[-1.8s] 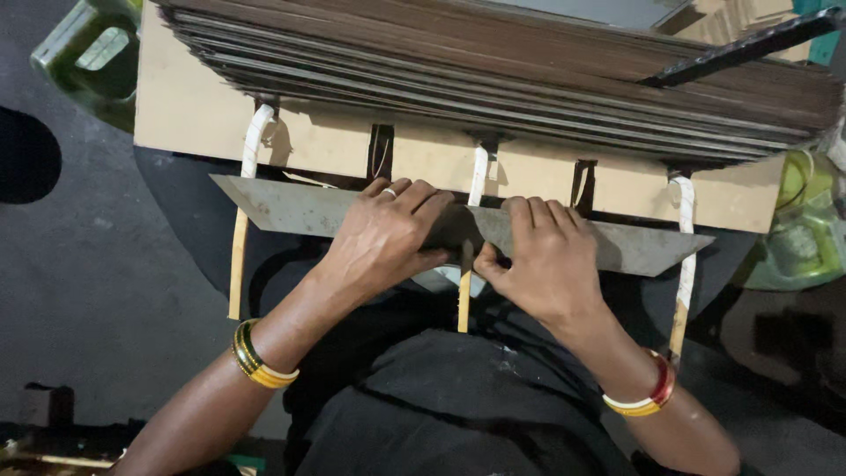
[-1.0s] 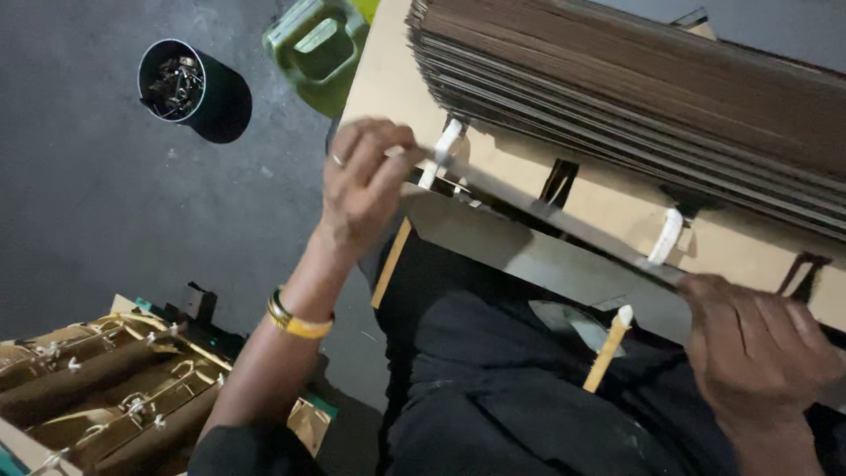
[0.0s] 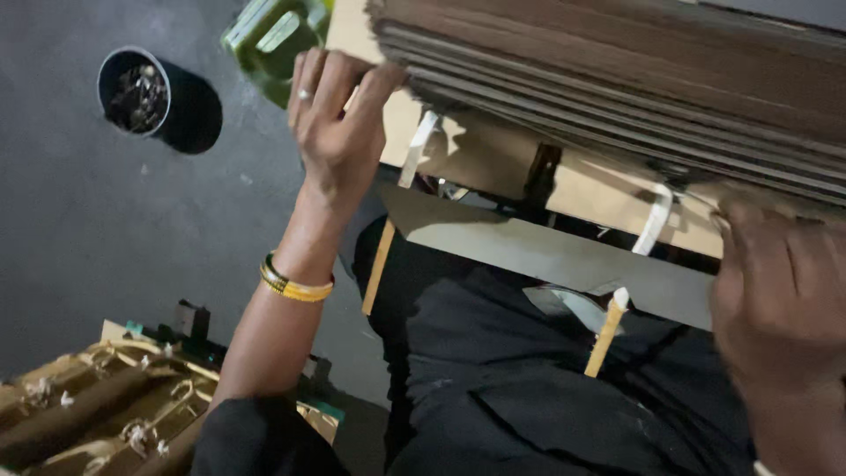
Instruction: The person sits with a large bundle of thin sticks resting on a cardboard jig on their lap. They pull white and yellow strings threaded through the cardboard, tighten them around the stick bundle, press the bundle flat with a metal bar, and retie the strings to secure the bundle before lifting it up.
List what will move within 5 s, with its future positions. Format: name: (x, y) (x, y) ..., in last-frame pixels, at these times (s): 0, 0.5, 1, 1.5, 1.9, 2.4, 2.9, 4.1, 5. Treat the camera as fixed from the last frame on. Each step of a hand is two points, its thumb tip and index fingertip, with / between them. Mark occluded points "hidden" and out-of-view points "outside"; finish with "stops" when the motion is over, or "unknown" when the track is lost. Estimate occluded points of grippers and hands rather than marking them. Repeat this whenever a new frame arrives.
gray notched metal strip: (648, 172) (655, 174) (662, 176) (660, 176) (678, 171) hidden hidden hidden hidden
gray notched metal strip: (624, 271) (624, 271) (624, 271) (624, 271) (624, 271) (645, 267) (629, 260) (748, 205) (717, 189)
left hand: (390, 76)/(394, 69) (400, 92)/(386, 117) (425, 110)/(420, 111) (431, 112)/(435, 119) (579, 272)/(586, 204) (607, 293)/(624, 239) (570, 254)/(596, 239) (648, 185)/(702, 170) (660, 181)/(663, 179)
right hand: (735, 229)/(734, 220) (759, 194)/(776, 217) (778, 203)/(770, 202) (803, 220)/(791, 230) (651, 315)/(692, 248) (666, 312)/(706, 262) outside outside outside

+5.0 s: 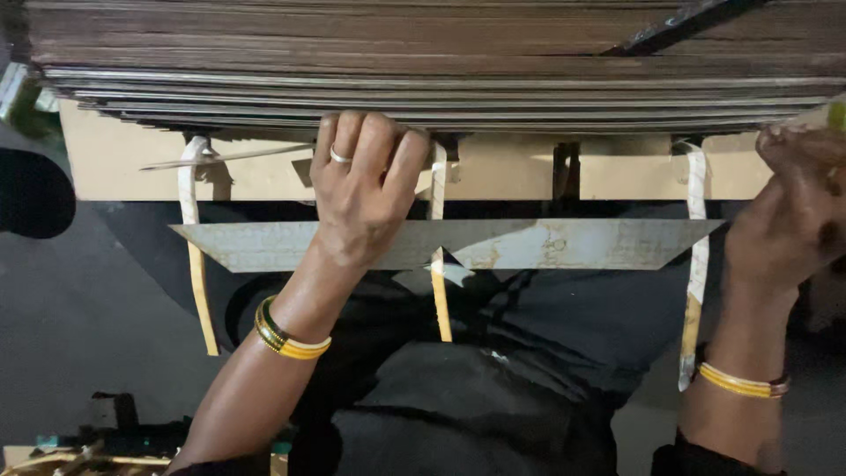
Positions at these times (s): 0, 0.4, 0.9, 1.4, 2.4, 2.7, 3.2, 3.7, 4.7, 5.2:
gray notched metal strip: (476, 135) (486, 139) (494, 132) (462, 137) (444, 136) hidden hidden hidden hidden hidden
rust-spotted notched metal strip: (443, 238) (443, 238) (443, 238) (443, 238) (443, 238) (447, 225) (401, 193) (392, 153) (395, 137) (442, 166)
left hand: (415, 143)/(410, 141) (417, 153)/(406, 150) (410, 124)/(405, 125) (306, 136)/(311, 127) (333, 166)/(331, 146) (370, 263)/(347, 203) (132, 144)/(123, 149) (84, 90)/(89, 90) (91, 112)/(74, 110) (137, 119)/(150, 122)
right hand: (786, 153)/(758, 147) (781, 154)/(754, 150) (779, 147)/(751, 147) (735, 154)/(715, 147) (696, 148)/(678, 143) (521, 227)/(536, 182) (523, 189)/(527, 195) (535, 167)/(525, 158) (541, 187)/(552, 178) (540, 221)/(541, 220)

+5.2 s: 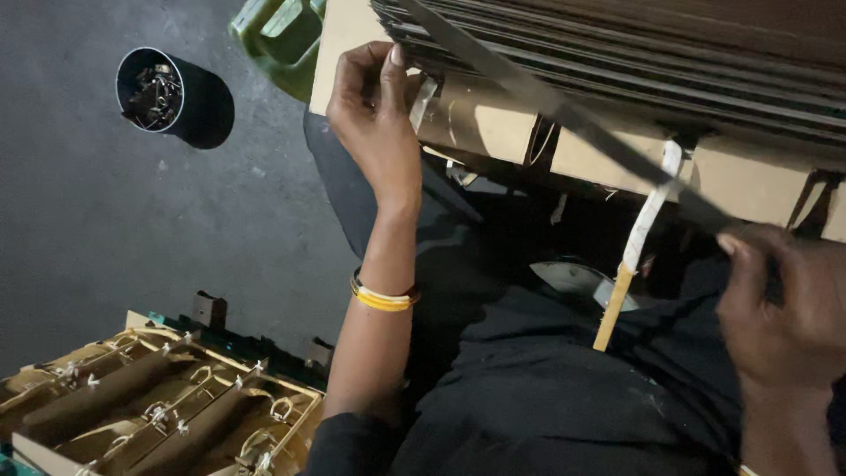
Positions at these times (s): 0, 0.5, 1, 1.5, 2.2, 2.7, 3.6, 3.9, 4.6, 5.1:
rust-spotted notched metal strip: (648, 169) (663, 161) (660, 147) (684, 122) (684, 127) (685, 128) (724, 121) hidden hidden hidden
left hand: (393, 55)/(396, 62) (395, 50)/(397, 56) (390, 59)/(391, 64) (470, 64)/(457, 44) (479, 77)/(450, 86) (489, 74)/(459, 89) outside outside outside outside
right hand: (747, 256)/(751, 254) (759, 260)/(768, 255) (734, 213)/(744, 211) (764, 168)/(799, 150) (766, 151)/(781, 167) (812, 149)/(809, 174) outside outside outside outside

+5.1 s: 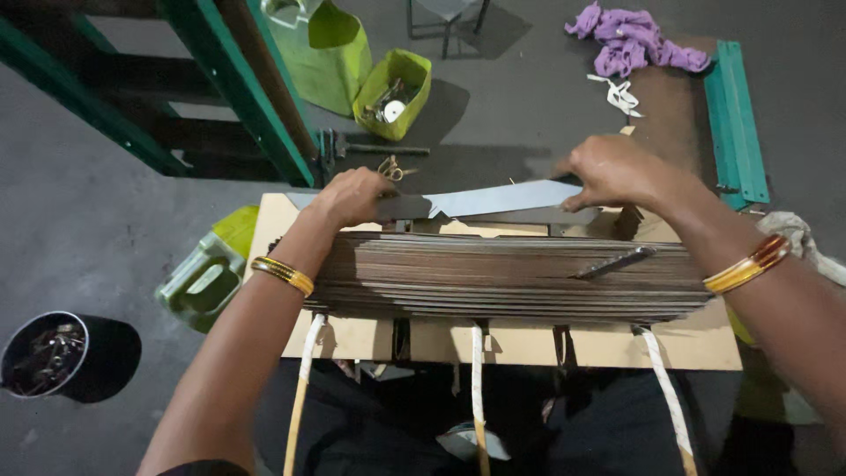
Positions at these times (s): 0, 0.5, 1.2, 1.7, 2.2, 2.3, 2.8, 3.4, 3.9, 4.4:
blue-gray notched metal strip: (439, 204) (458, 209) (484, 397) (481, 396) (483, 391) (494, 394) (496, 382) (521, 342) (518, 352) (508, 359)
left hand: (406, 213)/(418, 191) (363, 229)/(382, 185) (442, 437)/(441, 369) (467, 425)/(458, 380) (465, 421)/(467, 387) (457, 415)/(473, 395) (451, 386)/(453, 382) (461, 348)/(464, 341) (472, 358)/(472, 349) (471, 367)/(473, 356)
right hand: (553, 220)/(534, 175) (678, 283)/(663, 222) (568, 441)/(567, 375) (497, 418)/(500, 379) (507, 419)/(513, 388) (515, 419)/(510, 392) (677, 376)/(675, 369) (690, 335)/(685, 342) stops

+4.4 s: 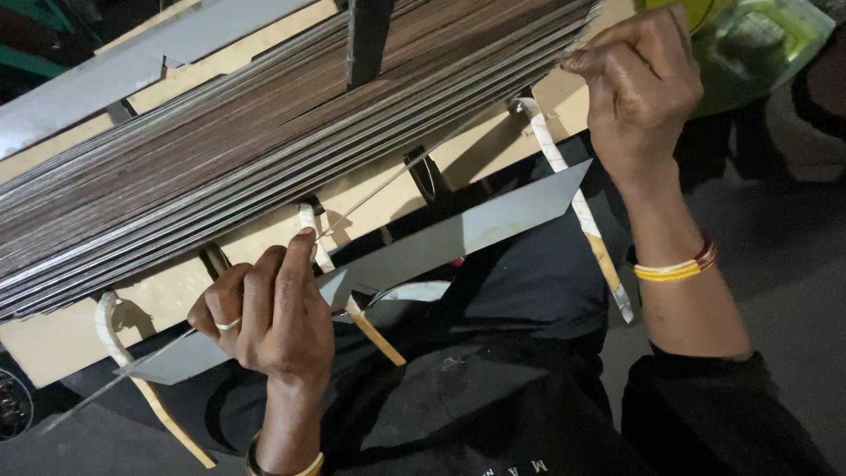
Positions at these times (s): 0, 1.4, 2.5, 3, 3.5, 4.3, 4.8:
blue-gray notched metal strip: (330, 227) (309, 186) (283, 201) (313, 186) (322, 176) (315, 190) (308, 187)
flat metal tool with black handle: (369, 37) outside (334, 236) (420, 231) hidden hidden hidden
left hand: (312, 248)/(305, 236) (275, 207)/(259, 197) (279, 216)/(255, 197) (273, 202)/(263, 195) (245, 212)/(233, 201) (195, 253)/(190, 256) (179, 252)/(179, 252)
right hand: (582, 55)/(577, 65) (425, 4)/outside (395, 193)/(386, 190) (452, 214)/(452, 214) outside (497, 100)/(484, 110) (488, 108)/(476, 119)

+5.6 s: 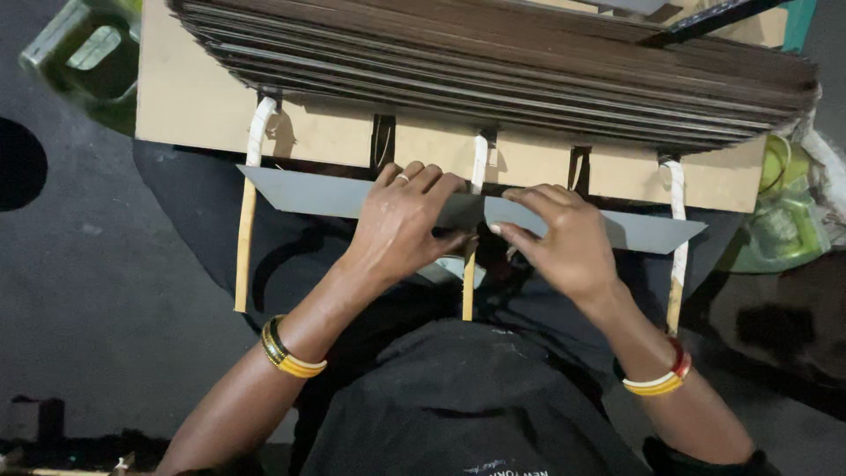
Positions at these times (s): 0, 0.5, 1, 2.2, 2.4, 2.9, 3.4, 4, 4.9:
blue-gray notched metal strip: (481, 210) (480, 211) (482, 211) (484, 194) (476, 136) (460, 128) (462, 123) (465, 130) (475, 121)
left hand: (462, 235)/(459, 183) (463, 243)/(453, 193) (466, 241)/(460, 187) (434, 180)/(451, 155) (219, 126)/(198, 101) (235, 117)/(230, 81) (227, 123)/(235, 88) (234, 124)/(235, 89) (299, 107)/(294, 91)
right hand: (490, 231)/(508, 191) (497, 222)/(512, 197) (492, 235)/(510, 200) (530, 204)/(545, 196) (525, 166)/(541, 166) (519, 168)/(529, 162) (501, 152)/(524, 147) (495, 151)/(520, 148) (532, 138)/(543, 157)

